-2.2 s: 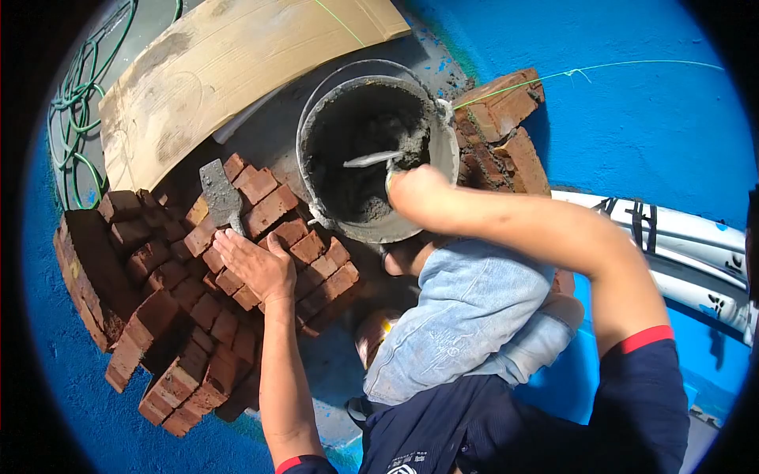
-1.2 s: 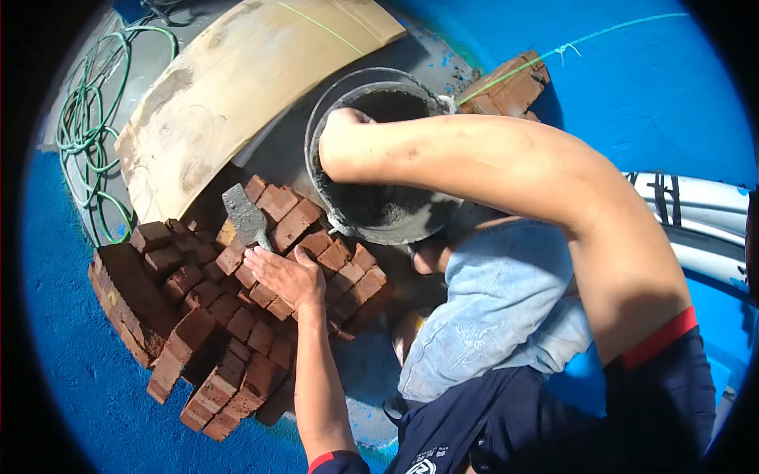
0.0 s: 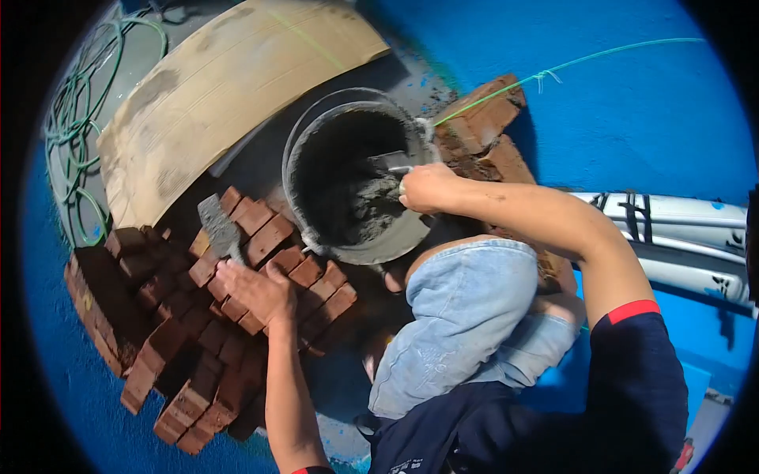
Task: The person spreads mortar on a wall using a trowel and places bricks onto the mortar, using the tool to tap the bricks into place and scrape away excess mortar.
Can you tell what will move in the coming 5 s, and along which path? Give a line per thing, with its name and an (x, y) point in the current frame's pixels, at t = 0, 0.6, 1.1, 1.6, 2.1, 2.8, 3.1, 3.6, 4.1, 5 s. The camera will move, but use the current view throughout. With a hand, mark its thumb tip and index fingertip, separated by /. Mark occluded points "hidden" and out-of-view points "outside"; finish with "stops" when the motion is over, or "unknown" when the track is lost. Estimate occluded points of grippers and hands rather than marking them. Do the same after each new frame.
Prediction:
steel trowel with yellow-green handle: (391, 165) (365, 206) (418, 200) (537, 186) (525, 119) (535, 117) (517, 135) (510, 135) (418, 162) (369, 191)
left hand: (266, 261)/(227, 261) (266, 263)/(226, 262) (253, 256)/(219, 255) (253, 253)/(217, 253) (249, 258)/(214, 259) (253, 260)/(217, 261) (249, 259)/(215, 261) (251, 260)/(217, 260) (263, 264)/(222, 265) (263, 263)/(225, 261)
right hand: (410, 198)/(421, 194) (370, 200)/(378, 215) (444, 198)/(451, 226) (555, 202)/(541, 218) (512, 109)/(498, 118) (536, 121)/(525, 125) (492, 149)/(485, 155) (486, 166)/(494, 167) (453, 216)/(460, 199) (393, 221)/(399, 221)

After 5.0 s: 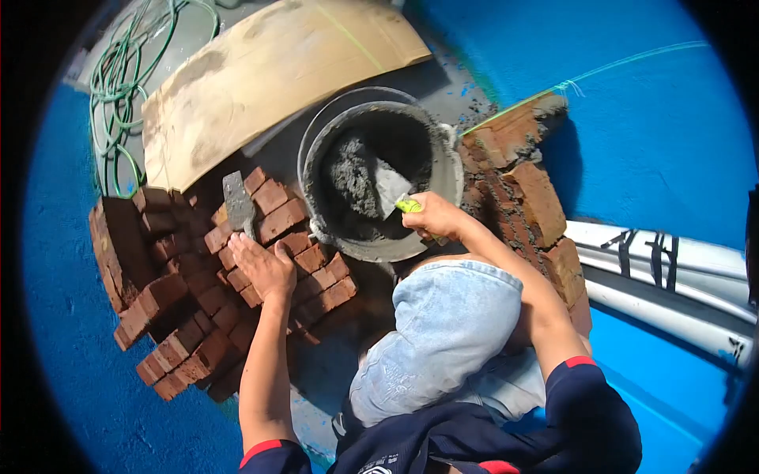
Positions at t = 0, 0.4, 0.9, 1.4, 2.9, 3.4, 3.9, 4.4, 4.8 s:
steel trowel with yellow-green handle: (387, 188) (481, 201) (563, 169) (414, 167) (580, 230) (516, 181) (407, 181) (400, 182) (559, 228)
left hand: (276, 242)/(240, 234) (270, 237)/(237, 231) (269, 236)/(235, 230) (277, 243)/(239, 236) (266, 232)/(234, 225) (270, 237)/(236, 229) (281, 245)/(241, 236) (274, 238)/(236, 229) (262, 231)/(229, 225)
right hand: (406, 222)/(412, 222) (502, 247)/(500, 245) (540, 210)/(555, 204) (447, 207)/(447, 191) (568, 273)/(579, 261) (530, 239)/(536, 220) (423, 206)/(423, 203) (417, 207)/(427, 210) (564, 275)/(565, 260)

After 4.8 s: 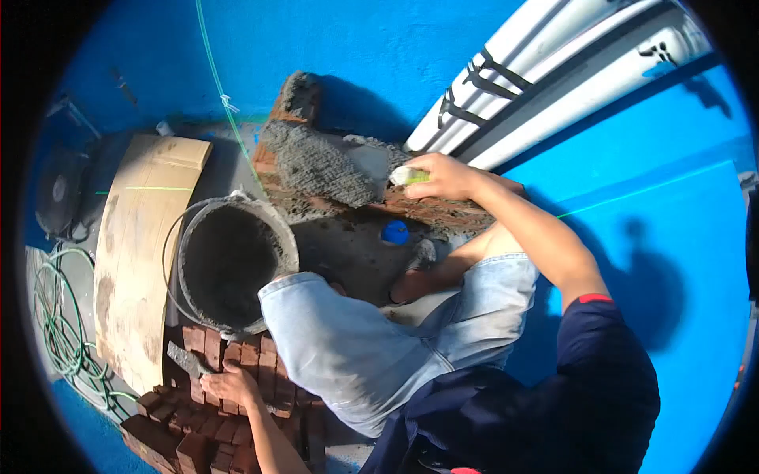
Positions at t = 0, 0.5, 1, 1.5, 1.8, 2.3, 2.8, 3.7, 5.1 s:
steel trowel with yellow-green handle: (368, 168) (487, 152) (244, 234) (270, 273) (263, 285) (325, 208) (533, 179) (233, 262) (553, 191)
right hand: (409, 195)/(404, 182) (509, 191)/(513, 178) (287, 225)/(285, 217) (291, 262)/(293, 246) (287, 266)/(295, 257) (376, 218)/(369, 210) (560, 209)/(562, 199) (258, 258)/(259, 252) (574, 221)/(574, 220)

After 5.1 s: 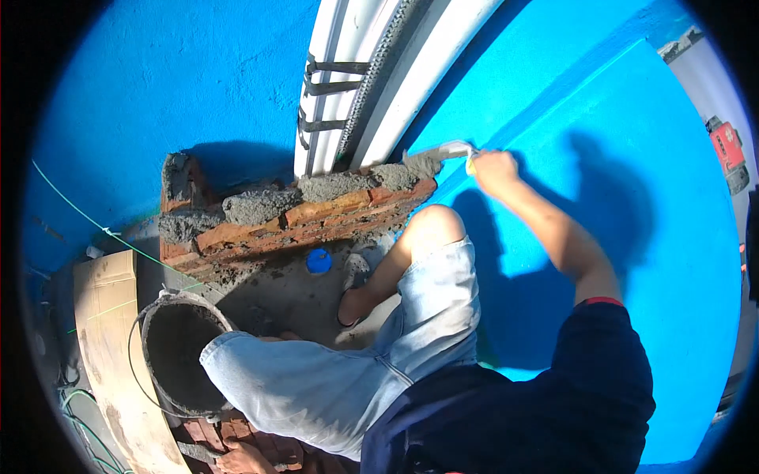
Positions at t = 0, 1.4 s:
steel trowel with yellow-green handle: (448, 152) (201, 247)
right hand: (483, 172)/(483, 171) (205, 261)/(215, 272)

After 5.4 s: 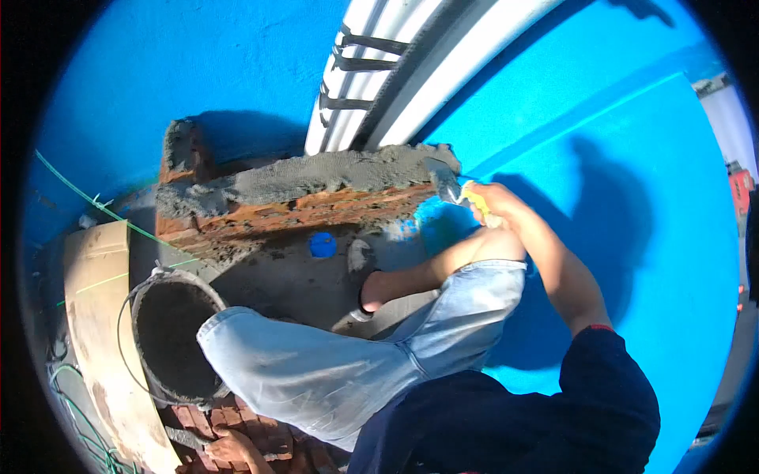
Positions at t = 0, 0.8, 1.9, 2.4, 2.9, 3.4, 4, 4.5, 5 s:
steel trowel with yellow-green handle: (447, 185) (285, 213) (336, 156) (237, 158) (377, 141) (431, 203) (315, 218) (233, 218) (188, 130)
right hand: (462, 183)/(459, 195) (303, 223)/(309, 231) (381, 192)/(372, 177) (294, 202)/(287, 184) (356, 214)/(365, 204) (383, 221)/(386, 215) (268, 265)/(277, 253) (226, 284)/(228, 272) (182, 215)/(198, 196)

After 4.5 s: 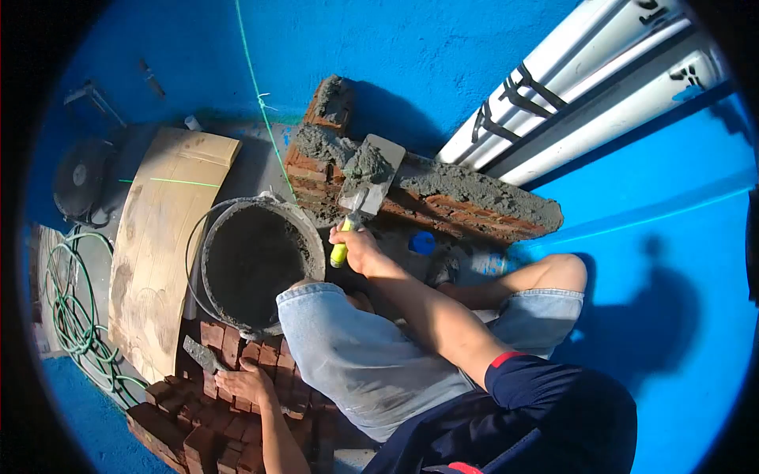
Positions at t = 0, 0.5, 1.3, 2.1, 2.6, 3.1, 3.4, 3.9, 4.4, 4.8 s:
steel trowel with yellow-green handle: (369, 184) (370, 90) (384, 164) (410, 176) (445, 155) (388, 152) (435, 139) (416, 186) (435, 174) (511, 216)
right hand: (334, 237)/(341, 227) (334, 157)/(352, 149) (418, 167)/(411, 190) (429, 181)/(441, 197) (480, 150)/(478, 171) (407, 122)/(410, 143) (469, 149)/(472, 160) (445, 226)/(449, 207) (464, 199)/(467, 211) (530, 222)/(529, 237)

